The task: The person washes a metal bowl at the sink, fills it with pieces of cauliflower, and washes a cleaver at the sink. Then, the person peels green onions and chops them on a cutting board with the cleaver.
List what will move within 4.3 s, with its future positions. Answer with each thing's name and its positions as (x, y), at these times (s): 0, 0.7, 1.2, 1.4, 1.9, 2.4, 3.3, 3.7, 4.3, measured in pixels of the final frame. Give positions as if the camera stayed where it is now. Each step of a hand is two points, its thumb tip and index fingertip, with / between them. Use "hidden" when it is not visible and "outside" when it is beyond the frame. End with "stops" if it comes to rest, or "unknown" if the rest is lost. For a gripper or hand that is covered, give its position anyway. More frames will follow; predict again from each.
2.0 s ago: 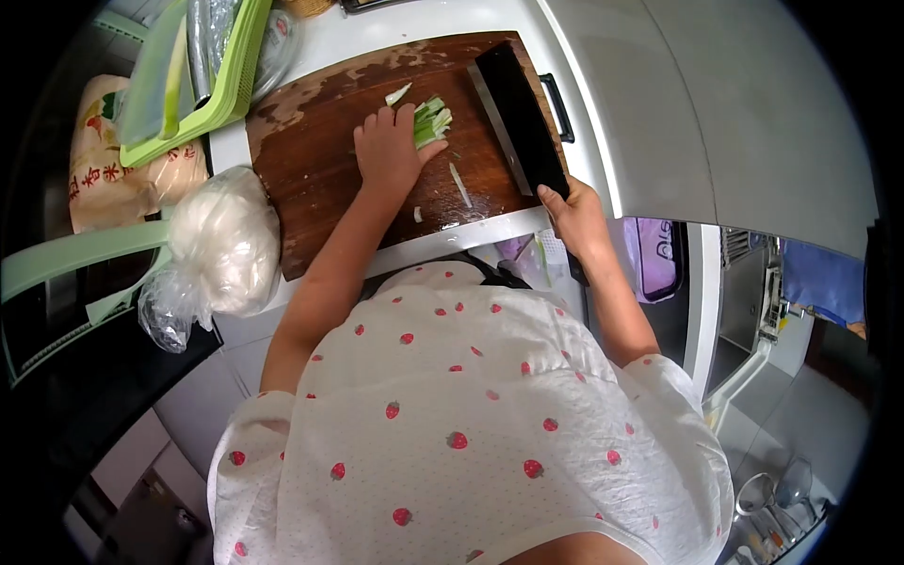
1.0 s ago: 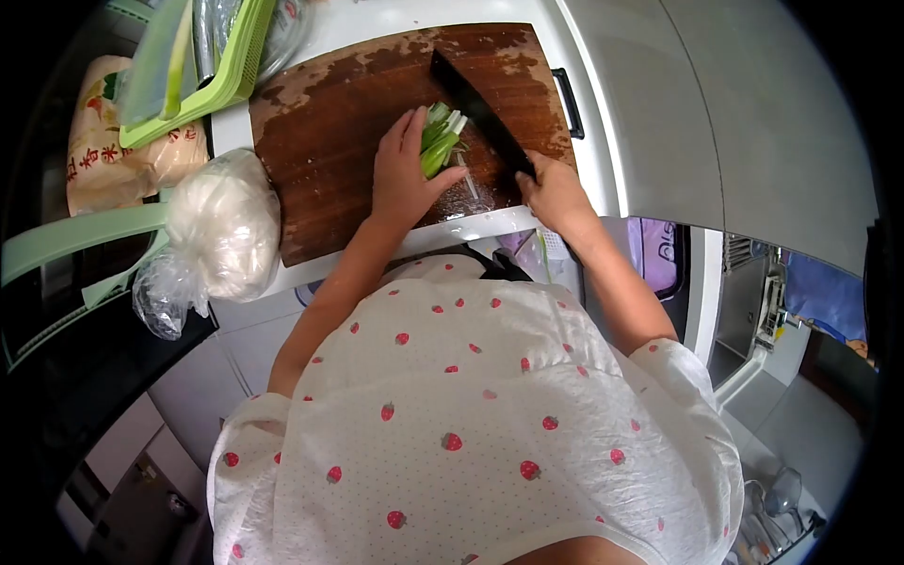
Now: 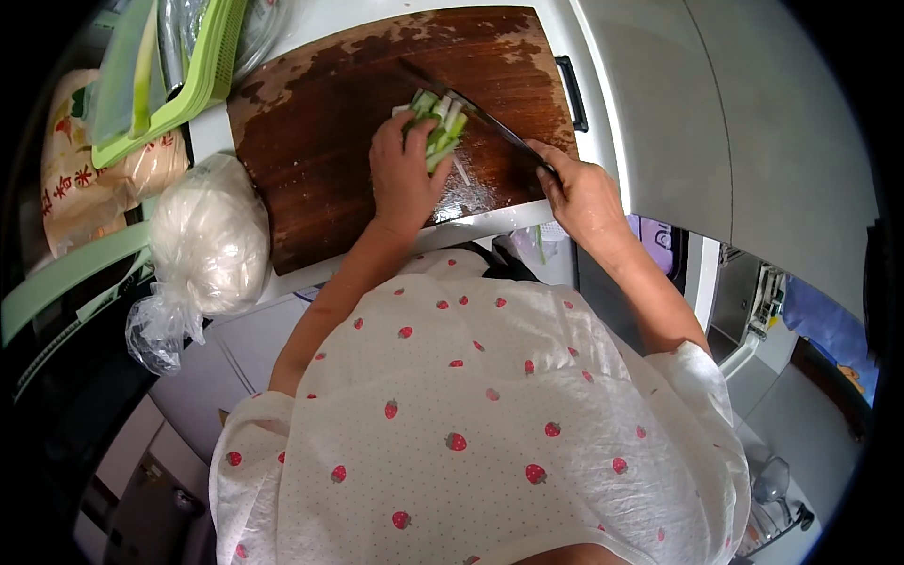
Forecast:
black cleaver: (494, 123) (473, 133) (460, 130) (457, 128) (436, 116) (465, 131) (431, 82) (418, 112) (429, 113)
bunch of green onions: (431, 133) (421, 133) stops
left hand: (454, 161)/(435, 123) (440, 146)/(400, 105) (436, 146)/(432, 123) (433, 142)/(428, 118) (432, 140)/(431, 122) (432, 139)/(428, 124) stops
right hand: (543, 173)/(531, 144) (529, 179)/(515, 149) (540, 172)/(512, 137) (543, 167)/(514, 129) (502, 136)/(486, 116) (539, 160)/(519, 136) (485, 118)/(476, 108) (492, 137)/(483, 130) (482, 139)/(482, 136)

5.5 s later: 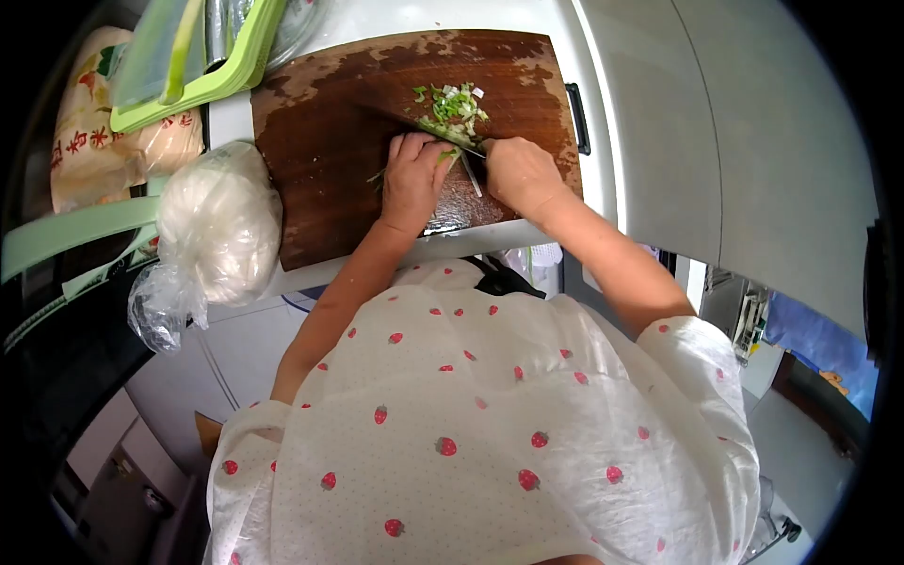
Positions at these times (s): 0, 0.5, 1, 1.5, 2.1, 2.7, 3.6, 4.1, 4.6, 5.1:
black cleaver: (445, 136) (449, 137) (470, 148) (469, 114) (468, 165) (468, 160) (444, 114) (434, 129) (462, 162) (436, 155)
bunch of green onions: (435, 148) (434, 149) (434, 153) (434, 157) (429, 155) (429, 157) (431, 155) (436, 158) (429, 160) (429, 168)
right hand: (501, 168)/(500, 169) (510, 177)/(507, 177) (523, 189)/(525, 188) (503, 169)/(507, 168) (538, 207)/(530, 199) (535, 201)/(532, 198) (489, 168)/(494, 168) (485, 172)/(490, 170) (521, 202)/(521, 200) (492, 184)/(485, 178)

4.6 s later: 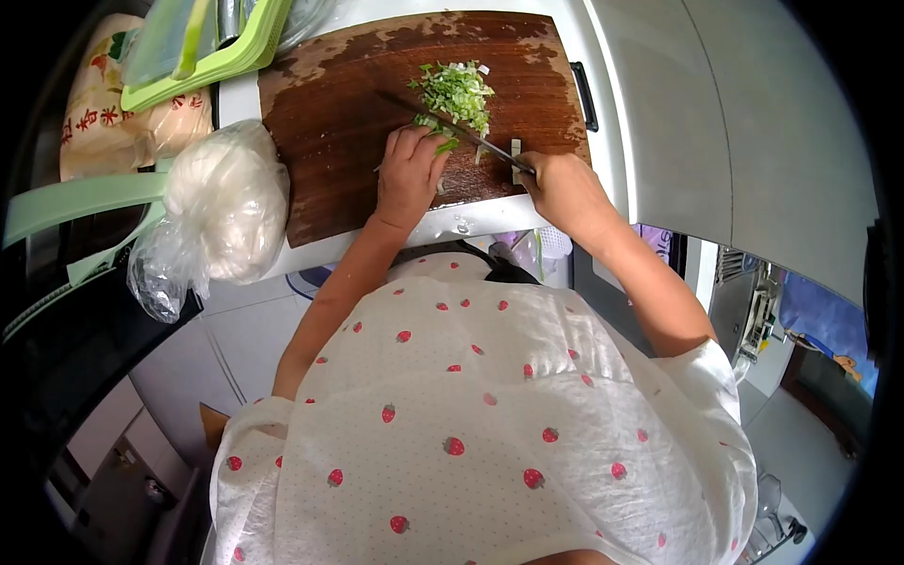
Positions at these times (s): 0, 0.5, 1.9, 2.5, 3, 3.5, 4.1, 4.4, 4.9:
black cleaver: (469, 137) (443, 131) (452, 129) (453, 136) (439, 107) (437, 101) (435, 106) (452, 157) (445, 116)
bunch of green onions: (436, 136) (437, 144) (435, 148) (435, 154) (433, 157) (435, 163) (432, 169) stops
left hand: (446, 154)/(443, 138) (436, 160)/(439, 142) (433, 163)/(439, 147) (430, 165)/(437, 150) (427, 169)/(433, 154) (426, 169)/(435, 155) (422, 173)/(430, 160) stops
right hand: (529, 177)/(529, 176) (499, 160)/(493, 155) (509, 170)/(512, 171) (511, 177)/(516, 173) (487, 156)/(496, 154) (476, 155)/(489, 156) (474, 160)/(488, 160) (507, 199)/(520, 195) (482, 169)/(493, 162)

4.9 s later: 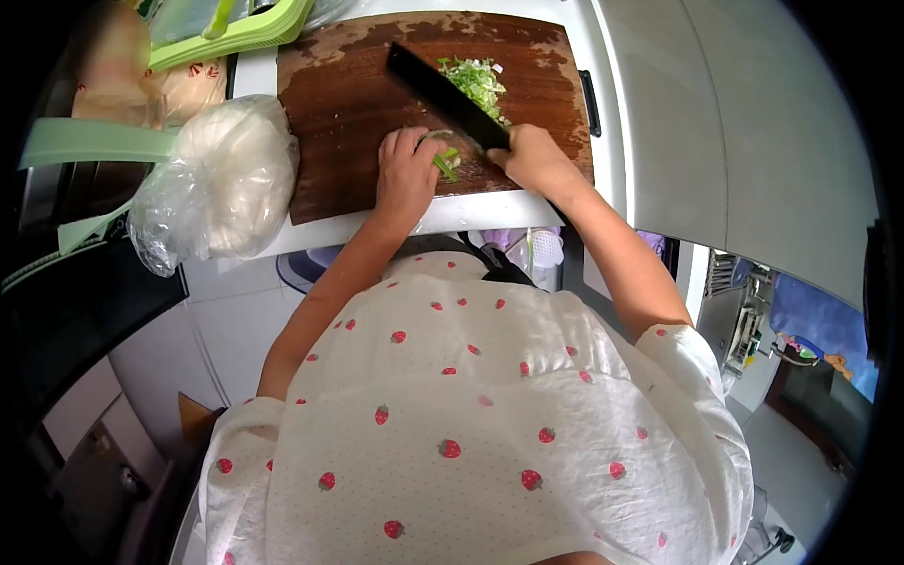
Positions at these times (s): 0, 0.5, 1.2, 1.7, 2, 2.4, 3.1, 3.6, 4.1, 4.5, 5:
black cleaver: (459, 106) (479, 105) (480, 126) (436, 116) (469, 123) (448, 93) (461, 100) (475, 136) (445, 118) (461, 138) (461, 131)
bunch of green onions: (444, 160) (438, 125) (450, 128) (444, 128) (450, 133) (452, 137) (450, 143) (447, 143) (448, 143) (447, 149) (440, 148)
left hand: (433, 163)/(440, 146) (419, 132)/(410, 108) (451, 139)/(450, 130) (444, 138)/(446, 131) (445, 138)/(446, 133) (447, 138)/(448, 132) (439, 143)/(440, 134) (434, 140)/(431, 132) (436, 141)/(436, 137) (437, 144)/(437, 137) (427, 149)/(426, 140)
right hand: (491, 159)/(501, 154) (506, 160)/(503, 150) (526, 161)/(518, 144) (497, 147)/(492, 142) (522, 162)/(527, 161) (493, 141)/(496, 141) (497, 148)/(505, 150) (521, 181)/(528, 184) (494, 160)/(498, 160) (517, 180)/(519, 181) (509, 179)/(519, 182)

